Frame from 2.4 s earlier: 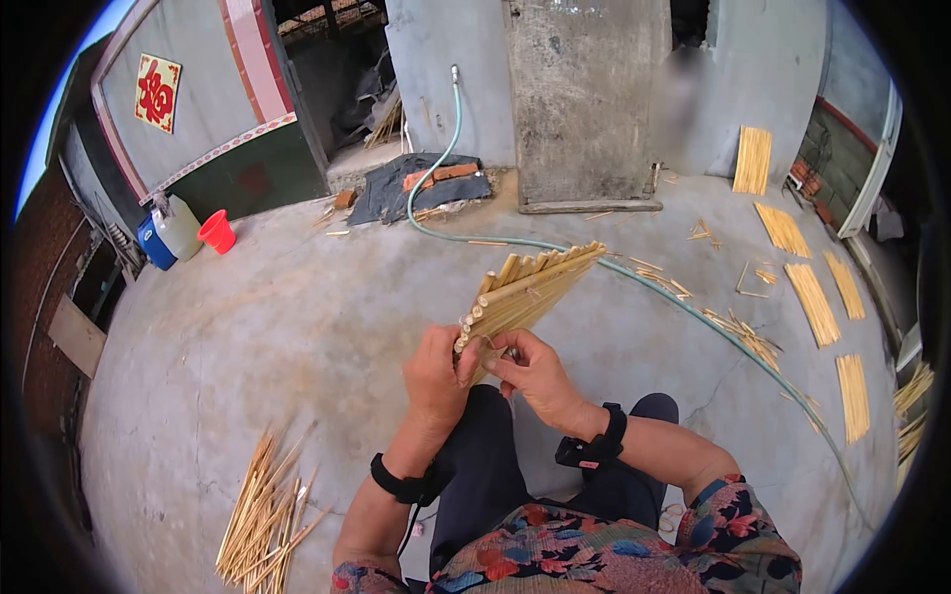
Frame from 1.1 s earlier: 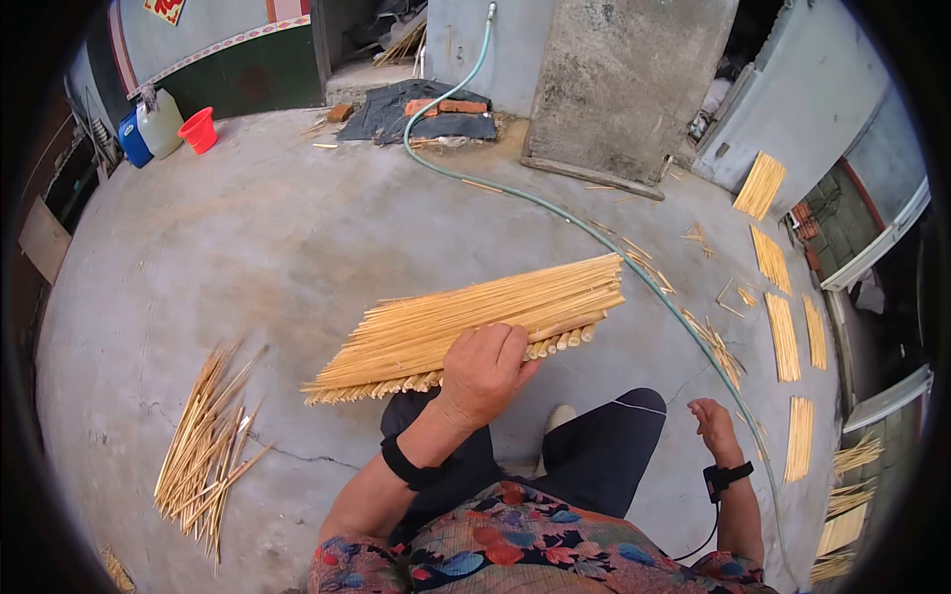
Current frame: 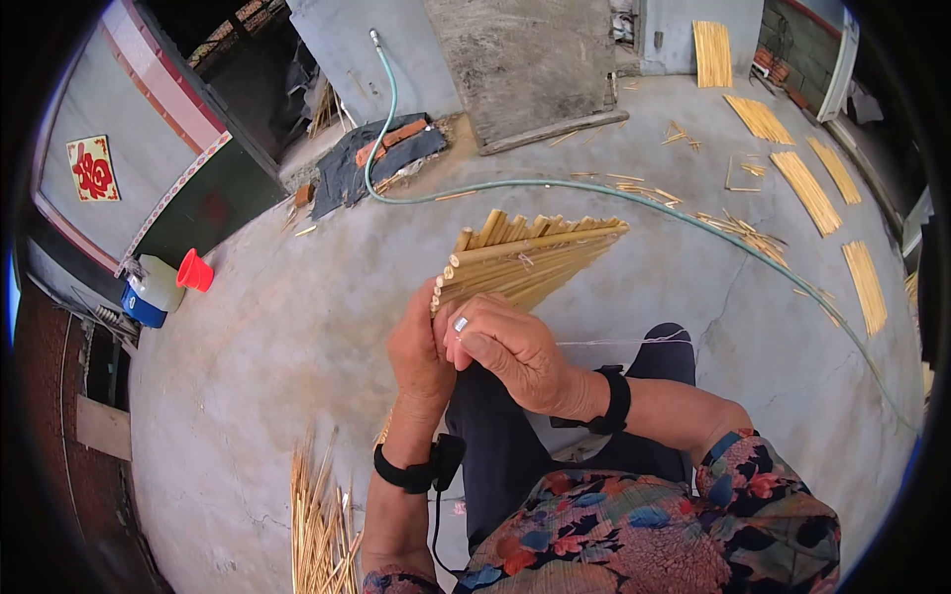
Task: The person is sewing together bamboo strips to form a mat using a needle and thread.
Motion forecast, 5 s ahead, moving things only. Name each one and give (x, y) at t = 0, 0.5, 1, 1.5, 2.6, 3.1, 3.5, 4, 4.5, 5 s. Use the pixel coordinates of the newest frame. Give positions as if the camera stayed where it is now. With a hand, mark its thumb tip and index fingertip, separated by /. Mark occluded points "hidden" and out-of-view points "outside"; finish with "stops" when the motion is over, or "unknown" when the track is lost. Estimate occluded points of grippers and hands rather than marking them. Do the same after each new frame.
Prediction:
bamboo strip mat: (505, 275) (510, 284) (490, 286) (496, 284) (497, 275) (491, 266) (488, 264) (488, 266) (487, 269) (496, 333)
needle with thread: (464, 324) (465, 327) (496, 270) (522, 256) (518, 299) (469, 291) (465, 295) (467, 298) (468, 300) hidden
left hand: (457, 304)/(445, 280) (454, 302)/(439, 282) (457, 323)/(443, 293) (446, 301)/(438, 284) (449, 294)/(441, 287) (448, 300)/(438, 291) (447, 301)/(438, 292) (450, 300)/(439, 289) (452, 307)/(445, 297) (532, 397)/(516, 365)
right hand: (469, 351)/(471, 367) (457, 382)/(472, 380) (510, 258)/(499, 296) (544, 255)/(535, 269) (536, 304)/(528, 296) (488, 301)/(479, 286) (492, 303)/(478, 286) unknown

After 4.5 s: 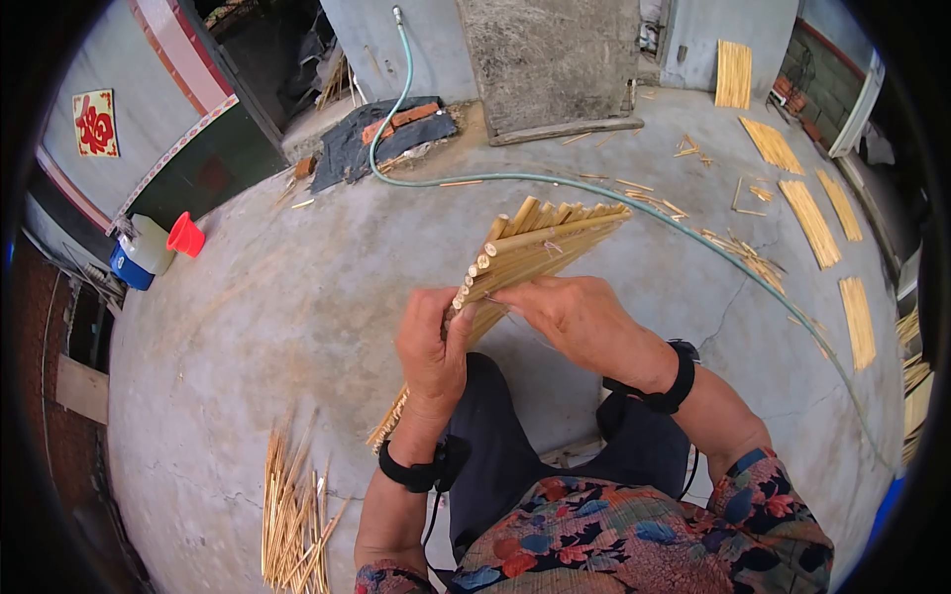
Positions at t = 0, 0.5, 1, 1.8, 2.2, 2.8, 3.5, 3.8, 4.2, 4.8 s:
bamboo strip mat: (508, 267) (508, 334) (507, 348) (503, 349) (501, 346) (497, 347) (493, 349) stops
left hand: (468, 303)/(461, 292) (538, 402)/(529, 370) (543, 428)/(529, 390) (544, 423)/(521, 384) (540, 419)/(515, 384) (540, 421)/(515, 386) (541, 417)/(514, 381) (541, 418)/(513, 382) (542, 416)/(514, 380) (536, 407)/(511, 373)
right hand: (520, 307)/(503, 291) (581, 411)/(572, 401) (594, 450)/(580, 435) (578, 426)/(566, 408) (576, 427)/(562, 410) (570, 420)/(558, 402) (573, 421)/(564, 402) (578, 423)/(570, 403) (578, 416)/(569, 411) (581, 415)/(570, 403)

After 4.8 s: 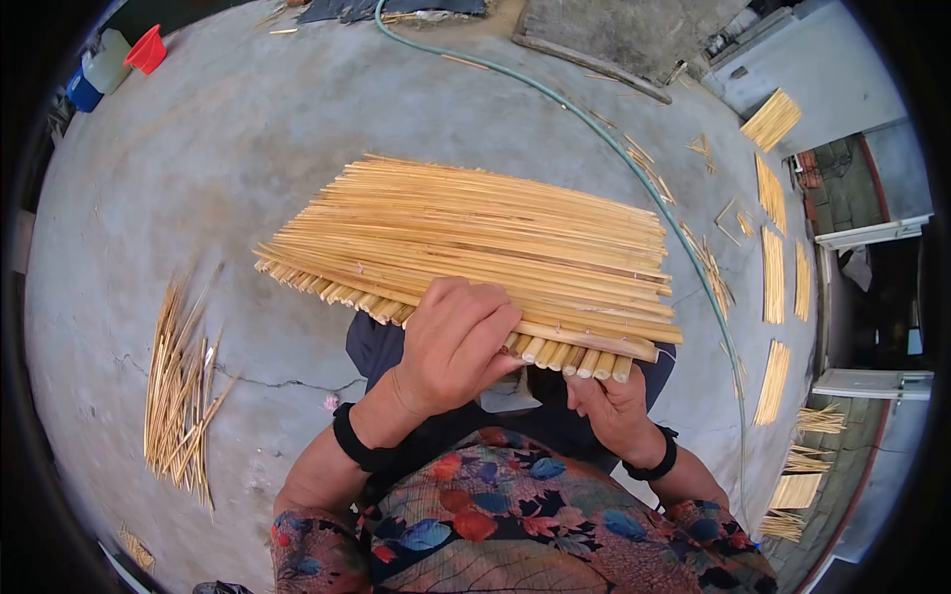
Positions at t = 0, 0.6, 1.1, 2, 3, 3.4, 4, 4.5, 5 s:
bamboo strip mat: (487, 255) (528, 228) (468, 252) (506, 250) (513, 248) (511, 242) (516, 252) (515, 245) (509, 248)
needle with thread: hidden (597, 243) (583, 331) hidden hidden hidden (553, 353) stops
left hand: (525, 355)/(515, 304) (562, 209)/(551, 184) (554, 292)/(550, 257) (517, 363)/(509, 310) (520, 356)/(510, 307) (517, 341)/(507, 292) (516, 326)/(517, 283) (517, 324)/(522, 280) (516, 326)/(522, 292)
right hand: (567, 377)/(558, 358) (613, 261)/(580, 259) (614, 337)/(584, 333) (566, 424)/(552, 406) (544, 410)/(556, 363) (545, 387)/(544, 348) (585, 340)/(568, 320) (553, 333)/(546, 341) (552, 355)/(546, 353)

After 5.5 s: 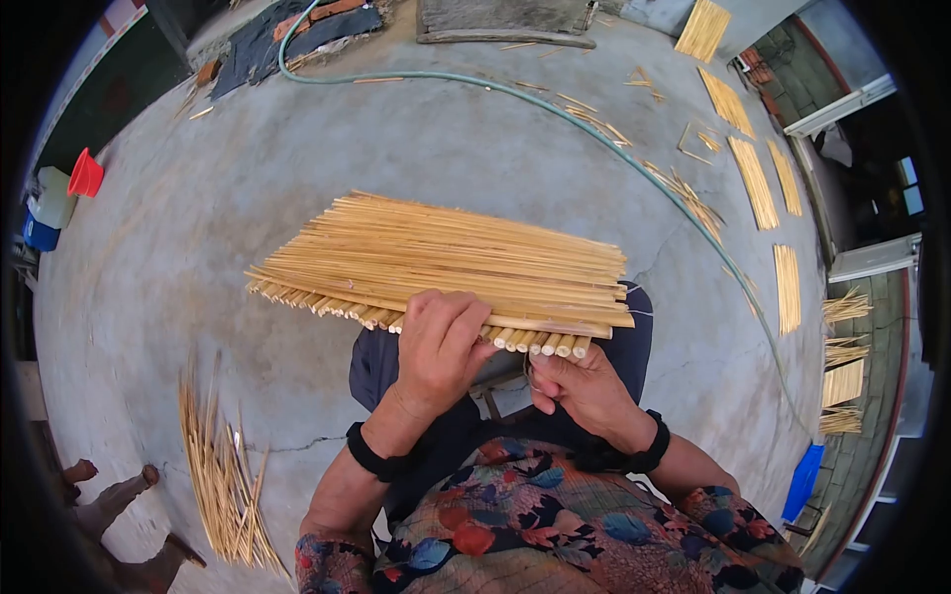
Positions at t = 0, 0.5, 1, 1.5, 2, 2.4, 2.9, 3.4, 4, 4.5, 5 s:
bamboo strip mat: (453, 270) (465, 273) (460, 256) (524, 178) (528, 170) (525, 180) (530, 184) (523, 228) (516, 303) stops
needle with thread: (529, 362) (527, 372) (542, 350) (516, 251) (483, 226) (487, 225) (495, 238) (531, 289) hidden hidden hidden
left hand: (492, 341)/(487, 303) (492, 343)/(491, 309) (480, 318)/(469, 282) (442, 211)/(430, 199) (427, 204)/(413, 191) (426, 210)/(414, 199) (436, 216)/(420, 204) (475, 266)/(460, 245) (523, 411)/(519, 370) (534, 422)/(524, 372) (540, 423)/(529, 376)
right hand: (538, 346)/(528, 361) (541, 353)/(526, 368) (574, 366)/(550, 356) (553, 291)/(528, 265) (526, 269)/(502, 234) (530, 269)/(502, 237) (536, 280)/(509, 250) (568, 321)/(540, 298) (574, 428)/(550, 421) (559, 448)/(546, 419) (560, 459)/(552, 424)

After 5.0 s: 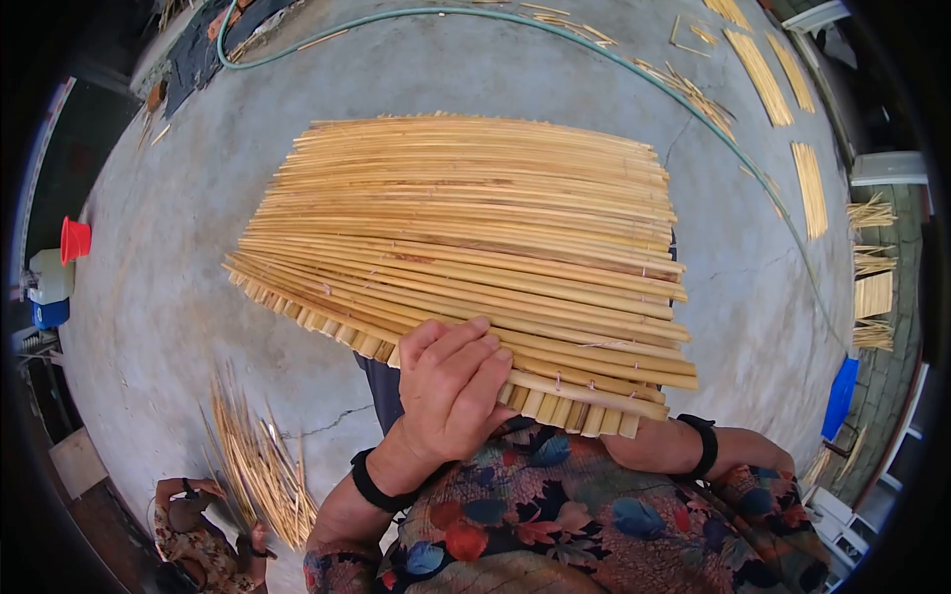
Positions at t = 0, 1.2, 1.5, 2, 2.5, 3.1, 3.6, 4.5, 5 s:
left hand: (527, 404)/(505, 349) (534, 395)/(513, 342) (527, 394)/(504, 341) (531, 389)/(507, 336) (532, 388)/(508, 333) (526, 389)/(503, 334) (519, 395)/(496, 341) (493, 397)/(474, 351) (484, 404)/(465, 349)
right hand: (570, 427)/(552, 391) (585, 391)/(565, 362) (574, 399)/(556, 363) (583, 386)/(561, 351) (586, 385)/(563, 358) unknown

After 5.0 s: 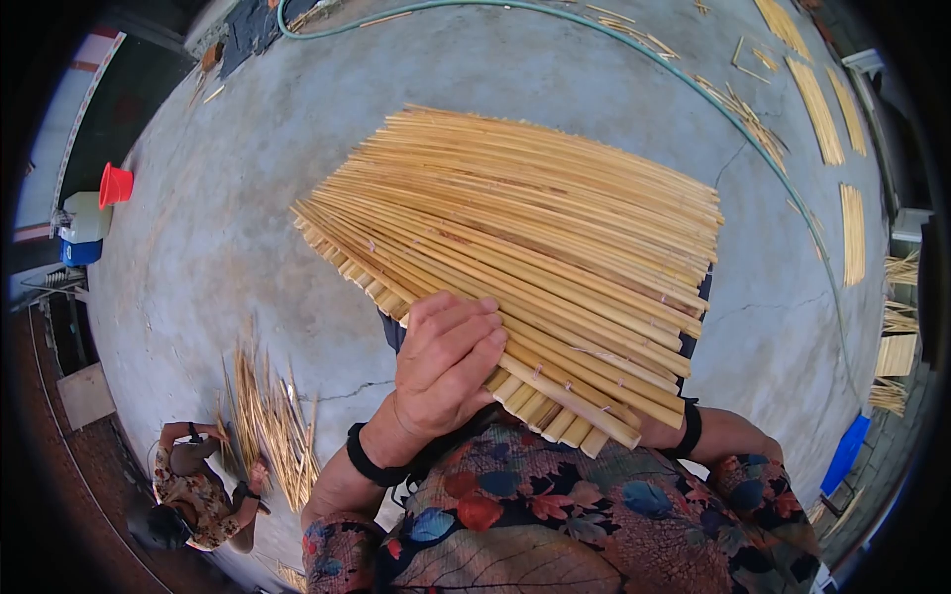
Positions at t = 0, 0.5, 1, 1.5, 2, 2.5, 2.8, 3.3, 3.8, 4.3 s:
bamboo strip mat: (523, 255) (518, 250) (526, 239) (500, 207) (524, 98) (519, 101) (512, 106) (515, 112) (518, 118) (520, 124)
needle with thread: hidden hidden hidden (615, 334) (515, 234) (499, 205) (488, 163) (495, 169) (501, 171) (506, 180)
left hand: (513, 385)/(504, 331) (528, 379)/(515, 320) (547, 354)/(548, 311) (515, 264)/(496, 230) (423, 142)/(408, 136) (422, 141)/(406, 129) (418, 142)/(399, 129) (431, 148)/(407, 134) unknown
right hand: (585, 403)/(569, 382) (588, 391)/(571, 368) (606, 359)/(587, 338) (645, 348)/(629, 344) (571, 242)/(574, 222) (543, 225)/(551, 200) (546, 210)/(539, 174) (550, 221)/(546, 184) (553, 224)/(552, 191) (556, 230)/(554, 198)

